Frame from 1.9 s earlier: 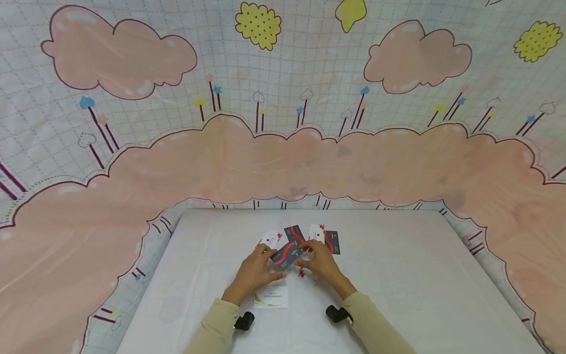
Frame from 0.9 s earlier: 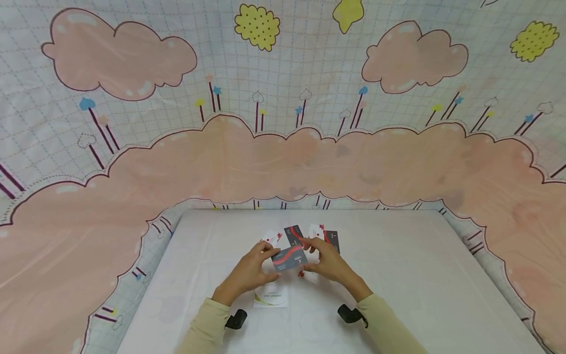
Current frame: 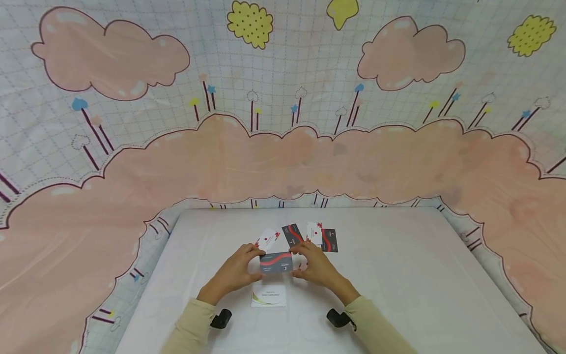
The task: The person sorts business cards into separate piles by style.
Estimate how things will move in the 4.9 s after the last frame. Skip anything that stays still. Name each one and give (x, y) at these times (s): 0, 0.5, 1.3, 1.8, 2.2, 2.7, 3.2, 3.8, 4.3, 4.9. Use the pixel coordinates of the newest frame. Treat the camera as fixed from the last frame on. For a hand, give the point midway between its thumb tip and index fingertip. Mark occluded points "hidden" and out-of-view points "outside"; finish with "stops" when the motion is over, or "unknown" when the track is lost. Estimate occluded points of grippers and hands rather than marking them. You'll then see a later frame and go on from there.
left hand: (259, 265) (254, 267) (253, 270) (252, 270) (252, 262) (255, 249) (263, 232) (270, 226) (274, 229) (278, 231)
right hand: (284, 262) (279, 266) (279, 269) (279, 270) (282, 265) (291, 256) (296, 243) stops

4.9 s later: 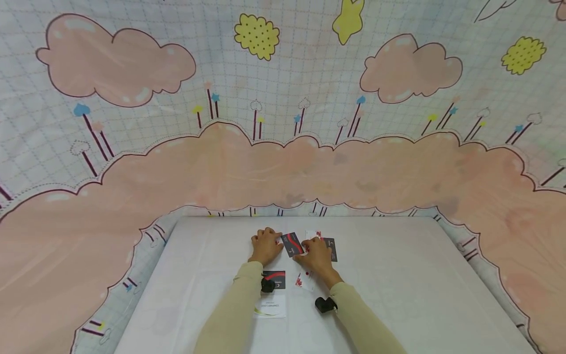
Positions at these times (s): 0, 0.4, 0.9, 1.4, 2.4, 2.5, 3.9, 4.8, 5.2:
dark gray business card with red wave: (293, 245) (292, 246) (290, 246) (290, 246) (292, 249) (292, 250) (283, 261) (275, 274) (274, 276)
left hand: (277, 239) (278, 241) (274, 245) (276, 242) (276, 246) (276, 246) (262, 259) (252, 273) (250, 277)
right hand: (292, 251) (291, 251) (291, 253) (290, 252) (294, 252) (294, 252) (287, 262) (278, 274) (278, 276)

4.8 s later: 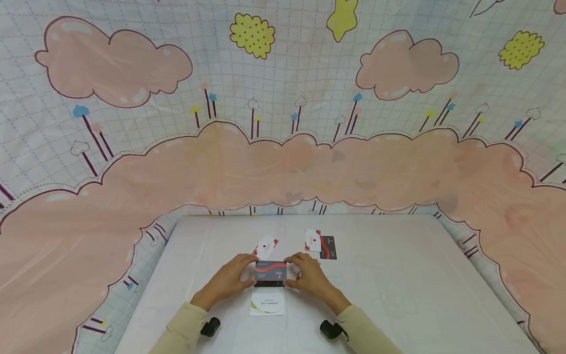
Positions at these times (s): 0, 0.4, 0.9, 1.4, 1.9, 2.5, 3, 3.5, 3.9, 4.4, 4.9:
left hand: (251, 271) (250, 275) (251, 276) (251, 277) (250, 275) (260, 263) (289, 252) (308, 250) (314, 253) stops
right hand: (278, 271) (277, 274) (277, 276) (278, 277) (278, 276) (292, 257) (316, 238) (329, 232) (329, 233) (328, 234) (328, 238)

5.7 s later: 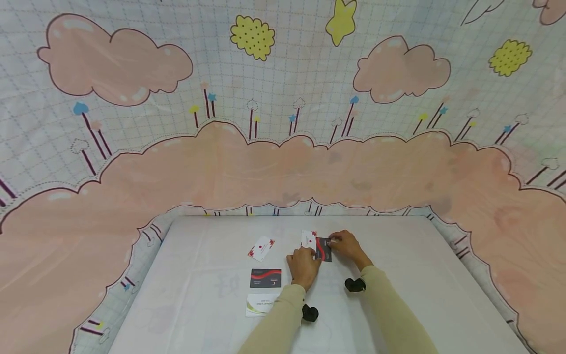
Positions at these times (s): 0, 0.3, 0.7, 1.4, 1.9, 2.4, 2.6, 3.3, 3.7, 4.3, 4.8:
dark gray business card with red wave: (324, 250) (324, 250) (324, 250) (323, 249) (327, 239) (327, 235) (327, 235) (319, 239) (312, 242) (294, 246) (283, 253)
left hand: (312, 256) (312, 256) (312, 255) (313, 256) (319, 246) (316, 241) (316, 240) (305, 242) (296, 245) (278, 250) (264, 256)
right hand: (324, 242) (325, 243) (327, 245) (328, 246) (331, 241) (332, 237) (332, 236) (324, 236) (315, 241) (300, 245) (291, 255)

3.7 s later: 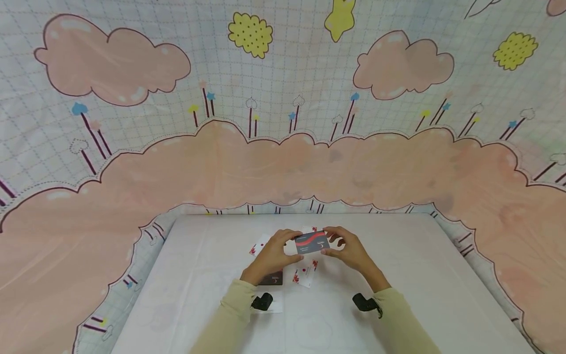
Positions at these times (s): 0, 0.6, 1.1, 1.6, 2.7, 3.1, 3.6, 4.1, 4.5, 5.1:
dark gray business card with red wave: (312, 242) (292, 243) (284, 247) (280, 255) (275, 262) (274, 265) (275, 267) (274, 270) (266, 272) (266, 272)
left hand: (297, 245) (278, 249) (265, 255) (258, 263) (250, 271) (248, 274) (248, 276) (247, 275) (248, 272) (267, 263)
right hand: (316, 240) (300, 245) (291, 254) (284, 263) (277, 273) (275, 274) (275, 276) (276, 276) (282, 268) (302, 255)

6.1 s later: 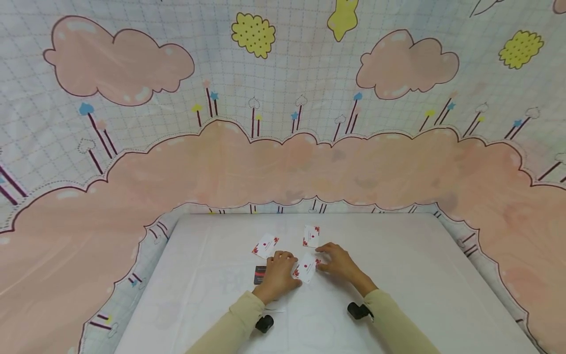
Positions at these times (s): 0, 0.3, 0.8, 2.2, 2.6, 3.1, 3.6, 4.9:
white business card with red floral corners: (307, 267) (307, 267) (308, 267) (302, 255) (308, 255) (310, 260) (309, 269) (308, 274)
right hand: (310, 259) (309, 261) (309, 262) (311, 257) (313, 256) (314, 263) (312, 271) (312, 273)

